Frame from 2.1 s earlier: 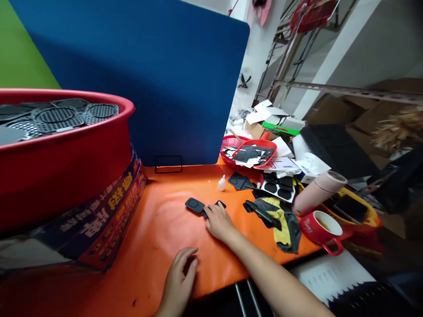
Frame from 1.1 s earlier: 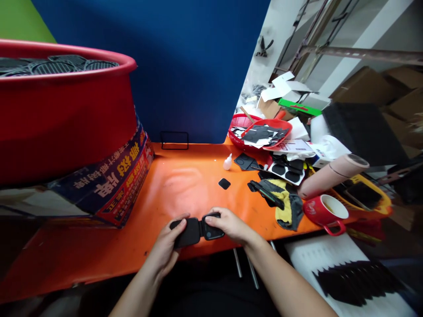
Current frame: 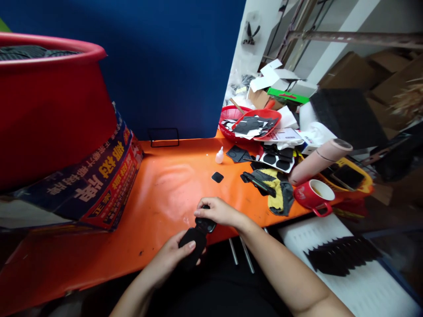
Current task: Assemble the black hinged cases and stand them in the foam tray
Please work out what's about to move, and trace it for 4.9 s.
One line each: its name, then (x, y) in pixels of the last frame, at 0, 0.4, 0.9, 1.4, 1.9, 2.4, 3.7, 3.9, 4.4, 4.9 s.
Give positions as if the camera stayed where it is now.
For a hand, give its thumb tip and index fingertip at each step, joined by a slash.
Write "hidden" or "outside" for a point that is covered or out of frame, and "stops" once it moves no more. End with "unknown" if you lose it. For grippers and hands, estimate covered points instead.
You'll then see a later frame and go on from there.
black hinged case with dotted lid: (200, 232) (188, 217) (203, 231) (198, 236) (201, 237) (202, 231) (199, 236) (202, 238) (180, 234) (192, 246)
small silver magnet rod: hidden hidden hidden hidden (204, 228) (204, 235) (201, 227) (199, 227) (195, 225) hidden
left hand: (196, 242)/(202, 237) (191, 234)/(193, 224) (205, 237)/(209, 232) (201, 244)/(202, 232) (202, 253)/(201, 226) (205, 249)/(206, 225) (200, 257)/(197, 225) (200, 262)/(201, 234) (186, 230)/(189, 224) (188, 255)/(195, 231)
right hand: (194, 212)/(196, 212) (267, 224)/(264, 230) (246, 241)/(241, 235) (228, 240)/(220, 243) (206, 228)/(206, 233) (198, 237)/(204, 242) (203, 229)/(202, 237) (200, 233)/(204, 240) (196, 221)/(195, 234) (194, 228)/(203, 241)

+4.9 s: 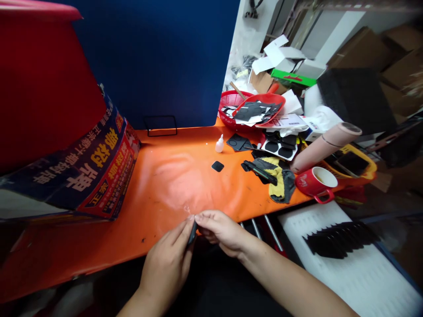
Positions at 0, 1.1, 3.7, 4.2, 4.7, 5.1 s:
black hinged case with dotted lid: (192, 233) (179, 238) (132, 224) stops
large red basin of case parts: (41, 84) (41, 84) (41, 84) hidden (177, 128) (177, 150)
left hand: (189, 242)/(195, 219) (179, 248)/(189, 236) unknown
right hand: (195, 216)/(203, 229) (189, 219)/(190, 232) (215, 119)/(209, 124) outside/(53, 2) (255, 119)/(257, 119) (216, 151)/(216, 147)

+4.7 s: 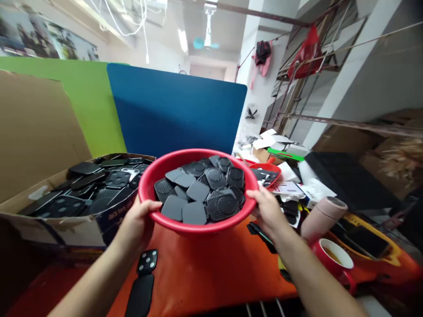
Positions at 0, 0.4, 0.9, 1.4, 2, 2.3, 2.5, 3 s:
large red basin of case parts: (199, 192) (194, 204) stops
black hinged case with plain gray lid: hidden hidden (203, 214) (191, 261) (189, 279) (189, 280) (197, 262) (197, 269)
small silver magnet rod: hidden hidden hidden (219, 258) (217, 278) (217, 273) (220, 273) (223, 274)
right hand: (247, 192)/(249, 192) (224, 209)/(224, 205) (208, 211)/(210, 206) (208, 260)/(218, 263) (202, 285)/(207, 297) (200, 282)/(203, 294) (204, 269)/(204, 280) (210, 264)/(208, 275)

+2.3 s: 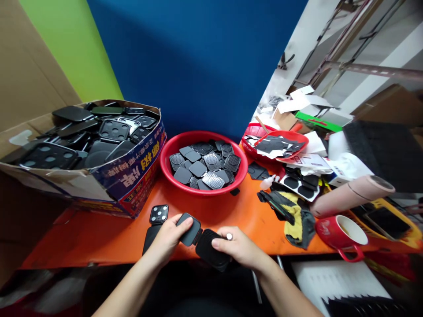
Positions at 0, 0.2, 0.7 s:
black hinged case with plain gray lid: (200, 238) (207, 222) (207, 227)
left hand: (194, 218)/(194, 221) (197, 223)/(196, 218) (205, 233)/(204, 225)
right hand: (212, 243)/(214, 251) (215, 230)/(214, 237) (220, 226)/(217, 233)

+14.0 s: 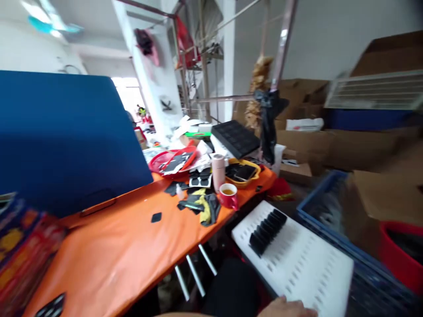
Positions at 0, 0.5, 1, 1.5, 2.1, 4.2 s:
black hinged case with dotted lid: hidden hidden outside (22, 289) (76, 307) (80, 305)
small silver magnet rod: hidden hidden (54, 292) (71, 253) (99, 267) (73, 310)

